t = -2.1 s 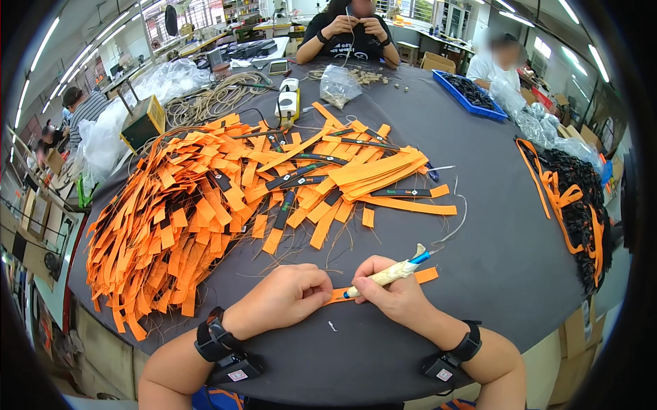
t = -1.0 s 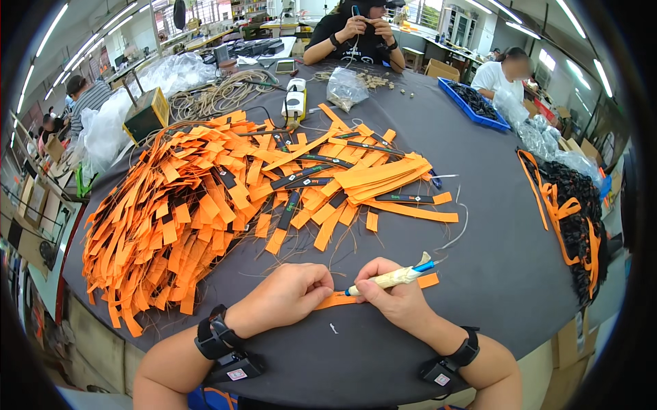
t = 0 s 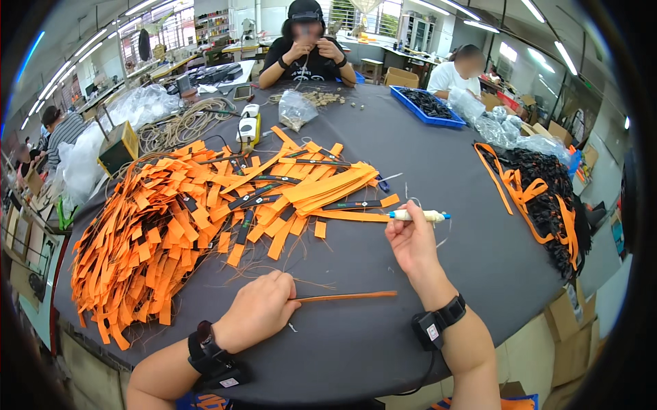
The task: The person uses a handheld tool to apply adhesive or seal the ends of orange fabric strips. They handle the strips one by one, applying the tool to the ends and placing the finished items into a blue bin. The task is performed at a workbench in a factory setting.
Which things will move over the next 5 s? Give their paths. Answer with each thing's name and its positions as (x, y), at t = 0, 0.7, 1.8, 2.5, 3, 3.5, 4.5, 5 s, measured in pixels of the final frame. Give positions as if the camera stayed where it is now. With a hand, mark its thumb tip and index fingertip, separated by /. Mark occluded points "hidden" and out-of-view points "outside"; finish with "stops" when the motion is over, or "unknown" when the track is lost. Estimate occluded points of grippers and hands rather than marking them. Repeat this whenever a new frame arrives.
cream and blue heat pen tool: (419, 215) (514, 212) (434, 220) (462, 212) (391, 253) (344, 262) (333, 272) (331, 274)
orange fabric strip: (344, 296) (364, 309) (436, 241) stops
orange fabric strip with black label: (355, 205) (355, 205) (308, 217) (323, 299) (320, 299) (321, 296) (328, 294) (328, 295)
left hand: (297, 307)/(288, 295) (315, 321)/(322, 315) (280, 234)/(275, 226) (290, 316)/(293, 298) (284, 317)/(278, 304) (274, 306)/(278, 290) (282, 302)/(276, 299) (281, 300)/(275, 296)
right hand: (411, 201)/(404, 210) (517, 187)/(506, 218) (423, 219)/(425, 239) (458, 200)/(453, 217) (372, 257)/(371, 266) (324, 257)/(327, 269) (306, 274)/(310, 282) (302, 278)/(306, 283)

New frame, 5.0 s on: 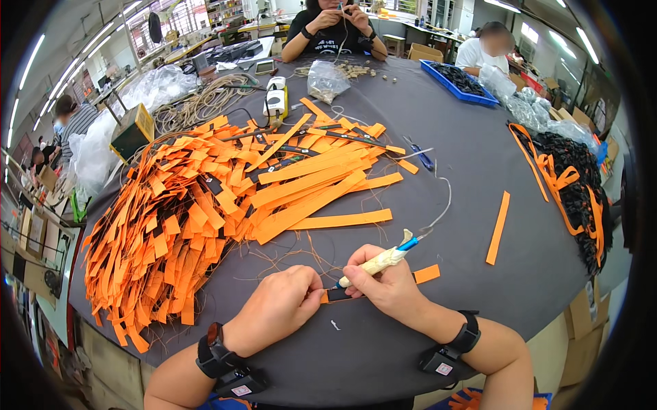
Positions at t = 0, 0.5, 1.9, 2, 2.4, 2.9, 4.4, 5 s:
cream and blue heat pen tool: (378, 263) (378, 262) (379, 265) (378, 265) (378, 266) (380, 262) (499, 200) (444, 230)
orange fabric strip with black label: (372, 286) (371, 286) (371, 287) (371, 287) (371, 288) (369, 288) (371, 284) (368, 273)
right hand: (345, 269)/(349, 275) (344, 270)/(349, 275) (345, 274)/(350, 280) (344, 274)/(349, 280) (343, 275)/(350, 281) (348, 268)/(350, 274) (502, 175)/(486, 196) (438, 213)/(426, 233)

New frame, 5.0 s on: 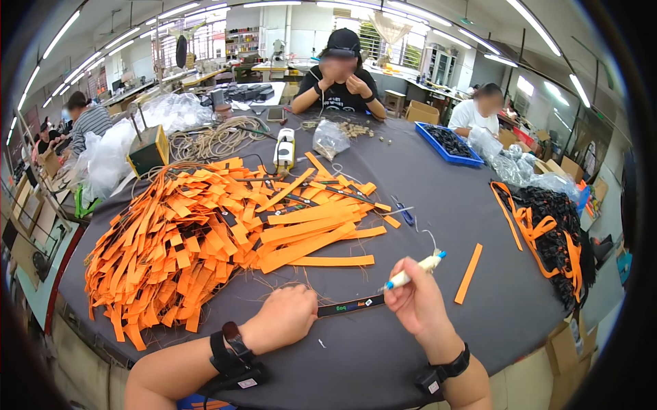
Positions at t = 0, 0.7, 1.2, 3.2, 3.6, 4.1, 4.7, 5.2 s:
cream and blue heat pen tool: (415, 271) (382, 288) (384, 286) (371, 295) stops
left hand: (312, 316)/(310, 309) (316, 332)/(318, 320) (323, 328)/(314, 314) (313, 312)/(308, 316) (316, 311)/(311, 313) (317, 310)/(311, 313) stops
right hand: (410, 258)/(400, 273) (364, 284)/(360, 294) (370, 278)/(365, 286) (348, 296)/(347, 303) stops

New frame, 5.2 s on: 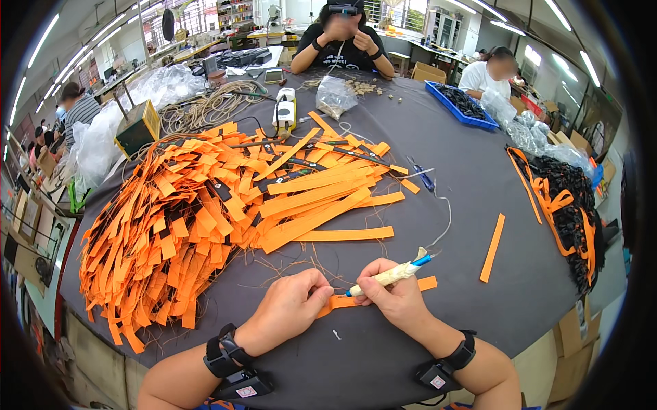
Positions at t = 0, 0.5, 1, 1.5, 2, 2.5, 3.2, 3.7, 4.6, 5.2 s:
cream and blue heat pen tool: (390, 276) (409, 265) (462, 243) (454, 240) (448, 237) (452, 238) (457, 239) (442, 252) stops
orange fabric strip with black label: (374, 295) (371, 297) (320, 242) (507, 178) (518, 240) stops
orange fabric strip: hidden hidden hidden hidden hidden (330, 207) (332, 257) (333, 301) (328, 306) (373, 295)
left hand: (330, 288)/(324, 292) (314, 290)/(312, 261) (281, 258)/(278, 254) (523, 223)/(521, 197) (366, 213)/(367, 206) (323, 218)/(313, 210) (303, 228)/(317, 212) (341, 320)/(354, 292) (380, 312)/(370, 297) (371, 300)/(366, 296)
right hand: (362, 280)/(363, 282) (392, 259)/(385, 270) (452, 231)/(440, 249) (389, 256)/(382, 259) (436, 226)/(432, 240) unknown

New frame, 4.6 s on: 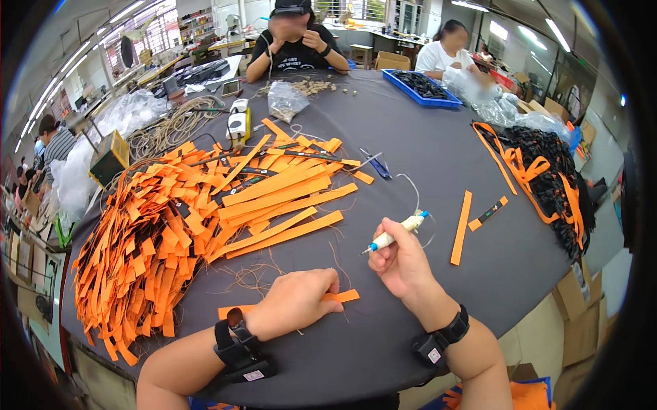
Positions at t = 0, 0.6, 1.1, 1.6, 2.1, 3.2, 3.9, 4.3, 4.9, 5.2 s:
cream and blue heat pen tool: (396, 233) (392, 235) (383, 247) (384, 242) (392, 239) (374, 251) (376, 250) (327, 314) (370, 254) (340, 268)
orange fabric strip: (289, 304) (331, 289) (327, 291) (331, 287) (337, 288) (306, 299) (308, 318) (304, 314) (318, 302) (320, 300)
left hand: (341, 306)/(330, 292) (330, 295)/(324, 291) (327, 286)/(320, 285) (330, 291)/(328, 283) (333, 294)/(329, 289) (322, 279)/(319, 281) (306, 270)/(305, 276) (278, 271)/(280, 278) (261, 309)/(258, 298) (290, 319)/(277, 299)
right hand: (387, 218)/(384, 235) (378, 225)/(376, 242) (361, 244)/(360, 257) (365, 239)/(364, 253) (376, 231)/(372, 246) (351, 257)/(352, 267) (356, 252)/(354, 262) (311, 326)/(311, 334) (356, 252)/(357, 268) (328, 261)/(329, 276)

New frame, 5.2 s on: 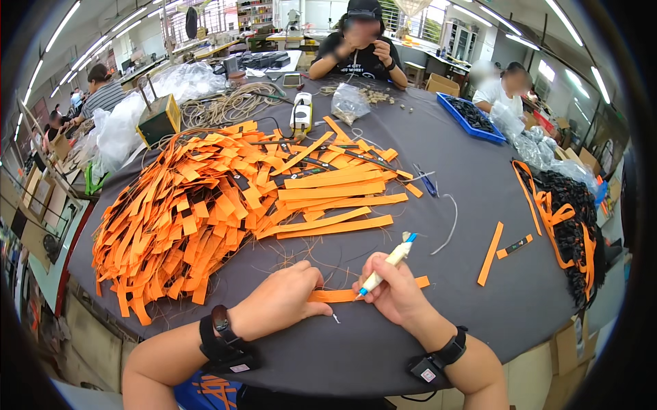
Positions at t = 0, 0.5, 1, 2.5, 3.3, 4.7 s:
left hand: (326, 307)/(317, 286) (329, 291)/(323, 290) (326, 284)/(322, 289) (322, 282)/(319, 285) (326, 281)/(321, 285) (328, 280)/(325, 283)
right hand: (379, 257)/(375, 272) (372, 259)/(369, 272) (365, 259)/(363, 266) (349, 279)/(352, 282) stops

